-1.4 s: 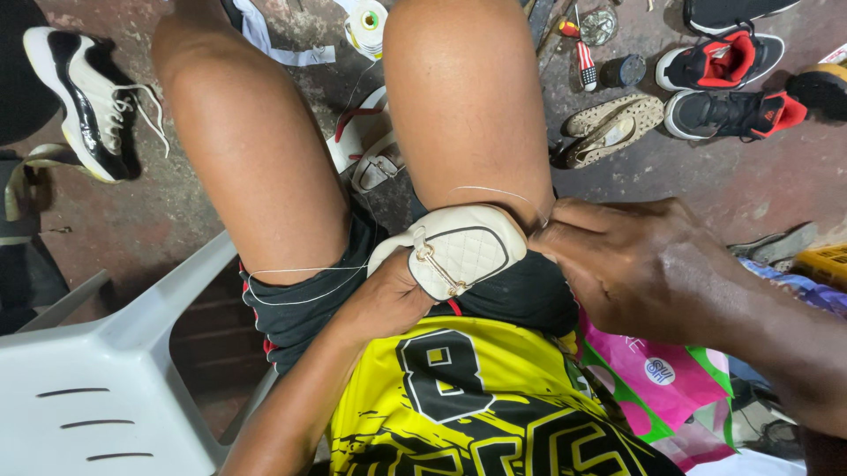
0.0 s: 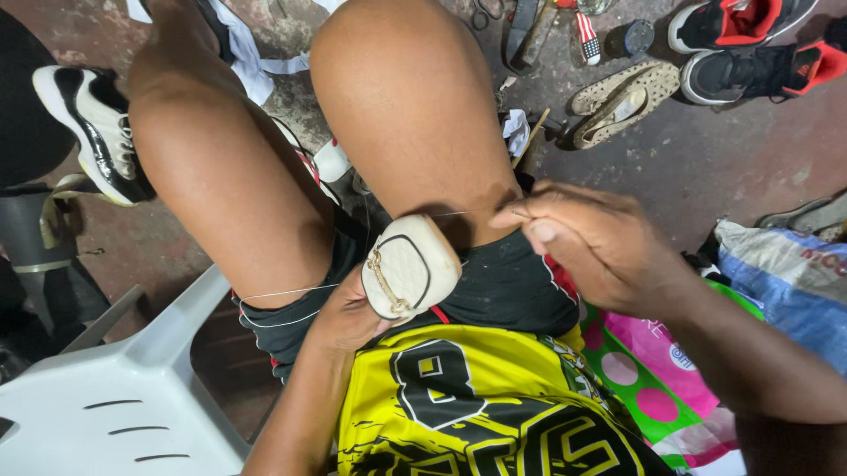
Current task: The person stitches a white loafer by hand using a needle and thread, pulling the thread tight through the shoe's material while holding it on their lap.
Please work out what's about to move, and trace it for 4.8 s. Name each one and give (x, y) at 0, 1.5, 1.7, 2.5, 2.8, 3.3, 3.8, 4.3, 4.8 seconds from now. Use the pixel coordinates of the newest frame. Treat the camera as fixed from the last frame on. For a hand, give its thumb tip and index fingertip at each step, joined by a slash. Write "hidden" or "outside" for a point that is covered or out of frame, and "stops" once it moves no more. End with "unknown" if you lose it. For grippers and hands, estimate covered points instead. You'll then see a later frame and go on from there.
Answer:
white loafer with gold buckle: (410, 268) (375, 310) (375, 309) (391, 293) (391, 285) (418, 272) (443, 282) (465, 257) (458, 250)
wooden-handled stitching awl: (519, 216) (381, 307) (377, 306) (409, 299) (419, 285) (464, 275) (502, 260) (534, 247) (563, 236)
white stitching thread: (291, 292) (518, 247) (511, 247) (505, 233) (497, 235) (265, 306) (264, 308) (321, 318) (326, 324)
left hand: (406, 290)/(417, 264) (343, 338)/(372, 229) (354, 341)/(379, 236) (393, 336)/(407, 224) (412, 320)/(406, 215) (458, 301)/(446, 211) (410, 317)/(367, 221) (224, 321)/(184, 304) (393, 326)/(390, 324)
right hand: (535, 227)/(510, 220) (434, 305)/(392, 296) (429, 307)/(387, 297) (456, 301)/(417, 287) (478, 293)/(430, 277) (529, 317)/(474, 264) (562, 279)/(536, 252) (576, 242)/(562, 222) (584, 246)/(563, 227)

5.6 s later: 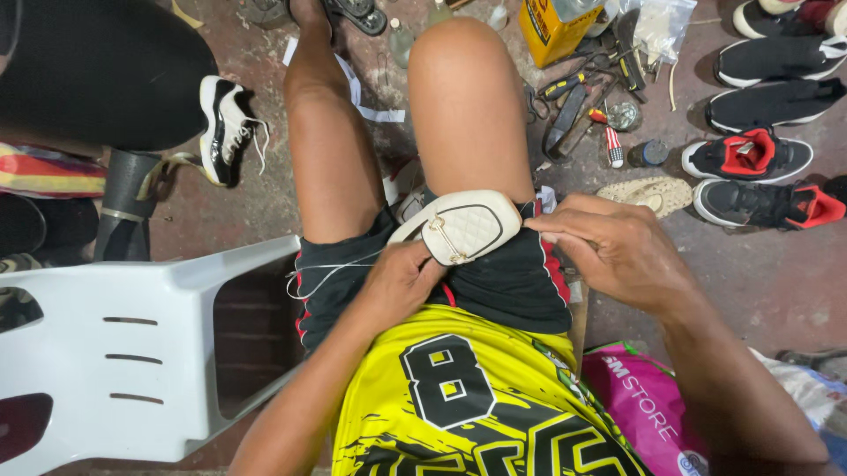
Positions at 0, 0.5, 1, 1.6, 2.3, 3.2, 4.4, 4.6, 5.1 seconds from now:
white loafer with gold buckle: (459, 229) (458, 234) (450, 233) (451, 236) (447, 229) (430, 177) (435, 164) (431, 165) (421, 168)
wooden-handled stitching awl: (552, 238) hidden hidden hidden (500, 205) (551, 210) (592, 198) (551, 228) (781, 128)
white stitching thread: (331, 267) (336, 246) (320, 243) (313, 246) (333, 245) (352, 190) (360, 172) (363, 180) (354, 169)
left hand: (446, 257)/(457, 252) (456, 262)/(477, 244) (452, 261)/(476, 246) (452, 270)/(472, 256) (442, 266)/(452, 262) (491, 223)/(490, 189) (483, 216)/(517, 153) (506, 233)/(528, 134) (508, 228)/(506, 126)
right hand: (559, 240)/(533, 220) (560, 237)/(529, 223) (531, 235)/(519, 228) (531, 231)/(515, 224) (496, 217)/(519, 200) (516, 227)/(576, 208) (560, 229)/(562, 219) (516, 245)/(514, 226) (755, 149)/(759, 144)

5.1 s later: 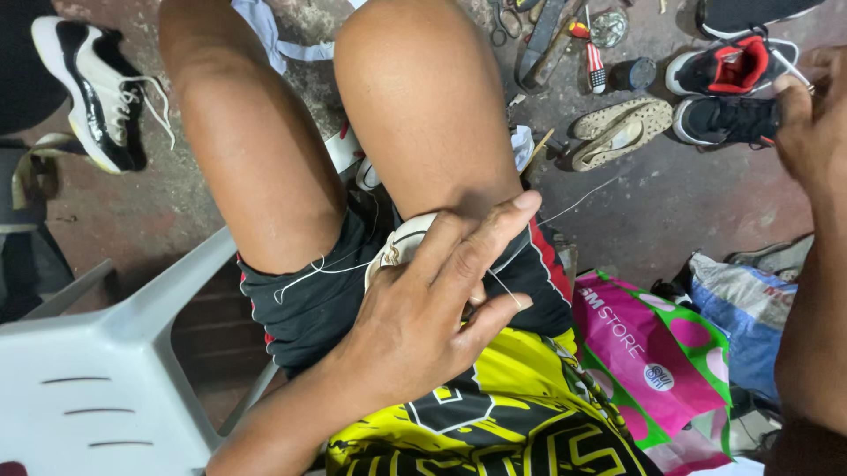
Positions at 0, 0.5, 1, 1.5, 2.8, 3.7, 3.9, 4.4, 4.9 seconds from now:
white loafer with gold buckle: (408, 246) (447, 253) (436, 260) (429, 263) (421, 263) (434, 265) (428, 258) (390, 277) (386, 283)
wooden-handled stitching awl: (794, 71) (561, 254) (530, 246) (520, 240) (549, 220) (529, 198) (518, 209) (442, 252) (398, 288)
white stitching thread: (322, 268) (311, 271) (308, 280) (323, 306) (294, 275) (335, 268) (269, 260) (475, 225) (484, 228)
left hand: (524, 299)/(520, 197) (451, 281)/(446, 206) (370, 289)/(337, 326) (266, 318)/(235, 302) (402, 294)/(396, 279) (331, 294)/(319, 282) (446, 302)/(359, 213) (389, 311)/(377, 218) (391, 327)/(382, 232)
right hand: (763, 99)/(765, 90) (578, 253)/(540, 214) (481, 275)/(474, 201) (473, 264)/(464, 196) (519, 238)/(525, 247) (548, 180)/(522, 220) (542, 174)/(505, 221) (493, 265)/(458, 244) (454, 294)/(413, 273)

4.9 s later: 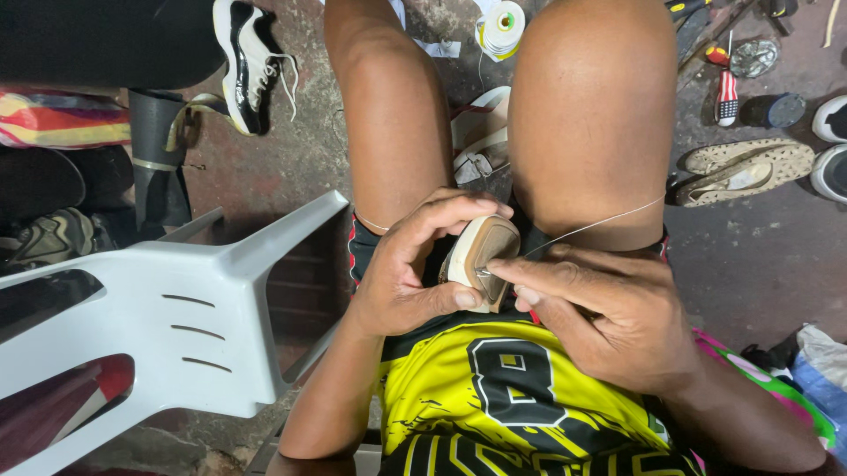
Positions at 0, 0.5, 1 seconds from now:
white loafer with gold buckle: (479, 262) (500, 252) (531, 259)
wooden-handled stitching awl: (486, 271) (536, 255) hidden
white stitching thread: (589, 226) (603, 219) (385, 235)
left hand: (477, 304)/(483, 214) (517, 265)/(516, 203) (551, 274)/(559, 218)
right hand: (538, 289)/(505, 259) (588, 291)/(557, 253) (609, 301)/(583, 265)

